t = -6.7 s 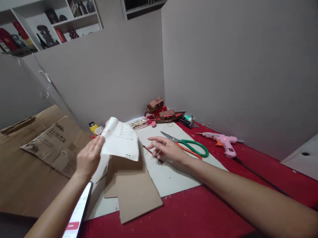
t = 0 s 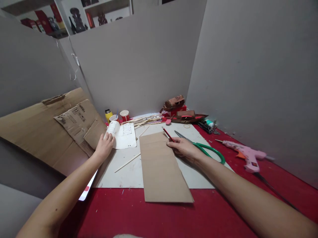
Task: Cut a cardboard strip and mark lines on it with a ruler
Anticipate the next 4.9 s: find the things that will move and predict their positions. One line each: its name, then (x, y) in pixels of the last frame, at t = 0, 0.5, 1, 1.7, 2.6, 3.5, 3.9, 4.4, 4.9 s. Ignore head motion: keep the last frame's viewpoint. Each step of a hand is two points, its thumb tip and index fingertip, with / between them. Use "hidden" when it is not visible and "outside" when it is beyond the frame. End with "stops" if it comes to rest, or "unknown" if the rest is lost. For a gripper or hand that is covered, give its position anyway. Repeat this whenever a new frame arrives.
white paper sheet with diagrams: (122, 135) (124, 135) (146, 141) (158, 162) (161, 183) (111, 140) (113, 139) (107, 138) (107, 138)
red pencil: (169, 136) (172, 133) (176, 132) (185, 131) (179, 133) (174, 133) (171, 135) (179, 131) (189, 125)
left hand: (115, 145)/(115, 139) (112, 138)/(115, 129) (129, 150)/(136, 137) (143, 139)/(143, 124) (147, 155)/(153, 145) (110, 126)/(109, 123) (114, 128)/(114, 123) (152, 171)/(152, 153) (154, 170)/(155, 154)
right hand: (165, 143)/(167, 143) (165, 138)/(163, 142) (163, 138)/(162, 144) (175, 143)/(167, 133) (169, 142)/(174, 145) (166, 138)/(165, 141) (165, 141)/(164, 141) (171, 133)/(168, 137) (184, 129)/(180, 131)

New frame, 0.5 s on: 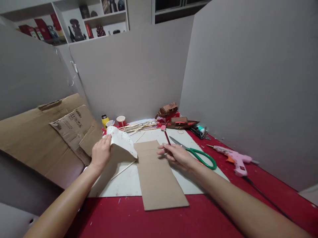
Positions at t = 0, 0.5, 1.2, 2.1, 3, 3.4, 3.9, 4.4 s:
white paper sheet with diagrams: (122, 141) (144, 147) (156, 168) (159, 190) (108, 146) (110, 145) (104, 143) (104, 143)
red pencil: (168, 139) (172, 138) (180, 137) (175, 139) (170, 140) (167, 141) (175, 137) (183, 131)
left hand: (110, 144)/(112, 135) (126, 156)/(134, 143) (141, 145)/(140, 130) (144, 161)/(150, 151) (107, 132)/(107, 128) (111, 134)/(111, 129) (150, 177)/(150, 159) (151, 177)/(152, 160)
right hand: (162, 144)/(160, 148) (160, 144)/(159, 150) (171, 149)/(164, 139) (166, 148)/(170, 151) (163, 144)/(161, 147) (162, 147)/(161, 147) (167, 139)/(165, 143) (179, 135)/(175, 137)

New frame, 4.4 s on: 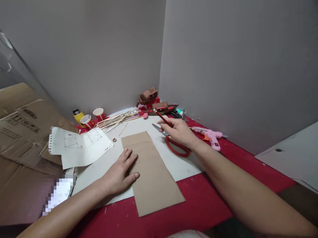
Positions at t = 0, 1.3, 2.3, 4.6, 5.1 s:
long plain cardboard piece: (150, 173) (150, 173) (150, 173) (169, 147) (170, 145)
red pencil: (164, 120) (148, 136) hidden (186, 119) (185, 120)
long wooden skewer: hidden (101, 166) (99, 169) (101, 166) (105, 160)
left hand: (137, 175)/(136, 156) (117, 140)/(114, 136) (121, 144)/(119, 141) outside/(146, 197) (127, 166)/(125, 162)
right hand: (160, 125)/(156, 126) (150, 143)/(143, 134) unknown

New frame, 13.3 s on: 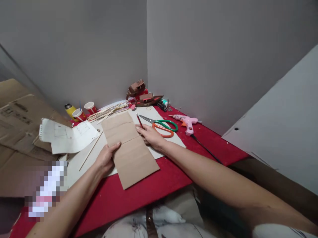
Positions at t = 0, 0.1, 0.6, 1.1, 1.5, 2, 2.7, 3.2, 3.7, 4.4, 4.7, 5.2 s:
long plain cardboard piece: (128, 147) (124, 151) (128, 159) (128, 156) (126, 155) (124, 156) stops
red pencil: (141, 123) (139, 129) (141, 129) (145, 134) (143, 133) (143, 136) (144, 131) (143, 125) (151, 115) (152, 119) stops
left hand: (124, 146)/(123, 144) (121, 145)/(121, 143) (118, 145)/(111, 138) (120, 150)/(113, 137) (119, 152)/(114, 139) (114, 146)/(109, 135) (131, 129)/(130, 124) (129, 132)/(130, 126) (129, 133)/(129, 128) (122, 134)/(122, 128) (125, 136)/(124, 129) (125, 135)/(125, 128)
right hand: (135, 130)/(133, 129) (136, 130)/(134, 129) (142, 133)/(139, 123) (139, 134)/(137, 134) (137, 133)/(136, 134) (140, 137)/(136, 137) (141, 138)/(140, 133) (145, 129)/(139, 122) (149, 115)/(152, 115) (119, 137)/(121, 129) (119, 138)/(122, 131) (118, 142)/(123, 131)

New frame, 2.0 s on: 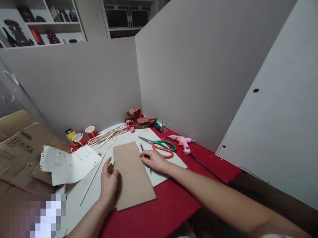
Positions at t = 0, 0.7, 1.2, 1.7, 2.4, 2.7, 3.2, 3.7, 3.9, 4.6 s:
red pencil: (146, 157) (146, 152) (145, 146) (150, 136) (151, 139) stops
left hand: (118, 170)/(112, 158) (133, 151)/(132, 145) (131, 153)/(131, 147) (131, 155)/(130, 149) (125, 156)/(123, 149) (127, 158)/(125, 150) (127, 157)/(126, 149) (125, 155)/(123, 150) (126, 156)/(124, 151) (99, 150)/(99, 143)
right hand: (143, 159)/(139, 159) (144, 159)/(142, 154) (148, 150)/(140, 143) (148, 136)/(151, 135) (122, 160)/(123, 151) (122, 161)/(124, 152) (121, 165)/(125, 152) stops

